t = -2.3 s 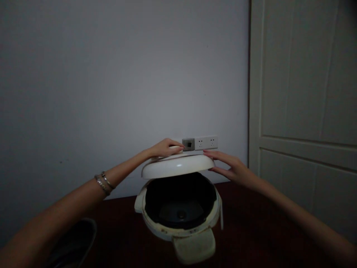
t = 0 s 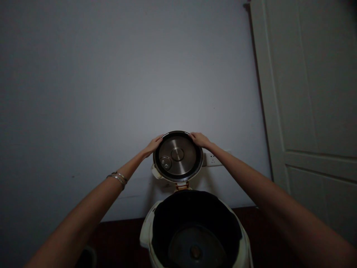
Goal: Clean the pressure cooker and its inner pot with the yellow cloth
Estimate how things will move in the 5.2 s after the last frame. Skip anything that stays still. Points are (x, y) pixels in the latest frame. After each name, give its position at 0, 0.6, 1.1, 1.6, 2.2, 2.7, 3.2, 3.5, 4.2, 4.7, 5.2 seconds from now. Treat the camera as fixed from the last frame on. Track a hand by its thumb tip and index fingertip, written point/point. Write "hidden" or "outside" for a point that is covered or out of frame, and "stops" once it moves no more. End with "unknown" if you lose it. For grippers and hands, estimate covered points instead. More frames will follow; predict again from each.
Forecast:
yellow cloth: hidden hidden hidden outside (202, 266) (221, 169) (171, 145) (171, 149) (167, 148) (185, 152) (182, 146)
left hand: (164, 138)/(167, 135) (161, 139)/(159, 138) (150, 137)/(148, 134) (121, 188)/(125, 179) (138, 203)/(141, 197) (153, 177)/(152, 174) (157, 177)/(155, 172) stops
right hand: (187, 135)/(189, 139) (188, 135)/(190, 136) (193, 140)/(188, 134) unknown

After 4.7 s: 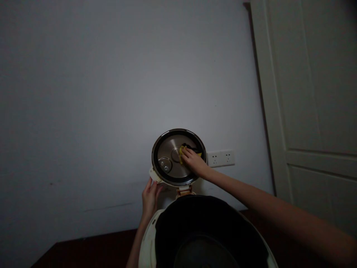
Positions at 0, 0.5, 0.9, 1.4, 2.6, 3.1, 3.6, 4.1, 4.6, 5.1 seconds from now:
yellow cloth: (187, 153) (183, 146) (178, 154) (181, 143) (184, 164) (190, 160) (178, 151) (176, 148) (172, 141) (186, 157)
right hand: (185, 160)/(180, 157) (182, 154)/(176, 150) (178, 162)/(171, 160) (180, 150)/(173, 146) (182, 174)/(177, 174) (188, 168)/(181, 169) (179, 159)/(172, 159) (175, 155)/(170, 155) (169, 150)/(163, 150) (186, 165)/(179, 165)

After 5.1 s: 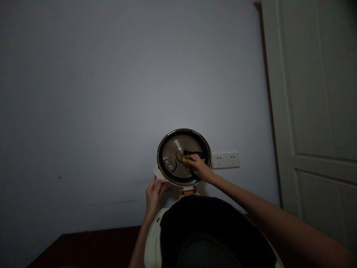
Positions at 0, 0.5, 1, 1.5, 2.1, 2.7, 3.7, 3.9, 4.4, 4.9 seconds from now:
yellow cloth: (191, 157) (185, 147) (173, 146) (196, 153) (185, 165) (192, 147) (179, 144) (188, 154) stops
right hand: (190, 165)/(183, 165) (186, 154)/(179, 153) (169, 155)/(165, 155) (195, 162)/(187, 160) (185, 175)/(180, 177) (195, 156)/(187, 150) (180, 151)/(172, 148) (188, 160)/(181, 158) (185, 158)/(178, 158) (187, 158)/(180, 157)

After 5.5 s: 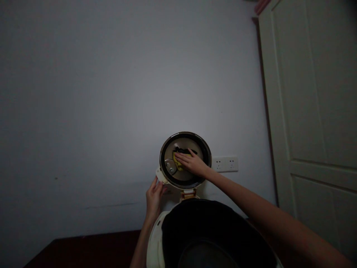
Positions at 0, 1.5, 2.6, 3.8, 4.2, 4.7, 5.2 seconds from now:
yellow cloth: (181, 156) (191, 157) (189, 146) (195, 161) (181, 150) (185, 153) (189, 158)
right hand: (182, 165)/(173, 160) (193, 164)/(185, 158) (191, 153)/(183, 147) (198, 169)/(189, 165) (184, 158)/(176, 152) (188, 162)/(179, 156) (193, 166)/(184, 160)

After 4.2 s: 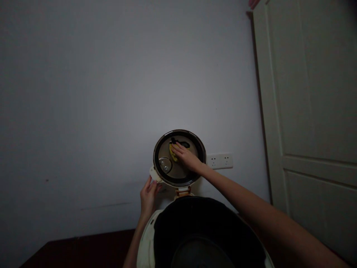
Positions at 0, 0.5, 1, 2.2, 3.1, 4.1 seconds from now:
yellow cloth: (176, 149) (179, 152) (184, 157) (168, 155) (187, 162) (168, 150)
right hand: (179, 157)/(170, 151) (183, 160)/(173, 154) (188, 165)/(178, 158) (172, 161)/(161, 157) (191, 170)/(181, 164) (167, 157)/(162, 153)

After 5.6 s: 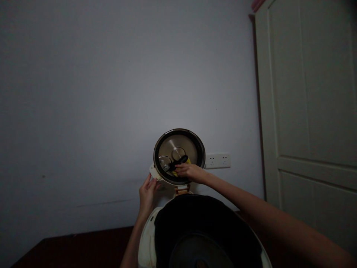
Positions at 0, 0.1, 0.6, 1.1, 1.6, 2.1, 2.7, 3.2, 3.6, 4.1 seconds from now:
yellow cloth: (180, 165) (184, 162) (174, 145) (186, 148) (174, 151) (178, 159) (171, 160) (181, 155) (172, 159) (171, 162)
right hand: (184, 175)/(177, 178) (187, 171)/(182, 173) (176, 153)/(169, 149) (188, 156)/(181, 151) (177, 159)/(167, 151) (178, 169)/(169, 167) (167, 172)/(162, 170) (178, 165)/(173, 163) (172, 169)/(166, 165) (172, 174)/(166, 173)

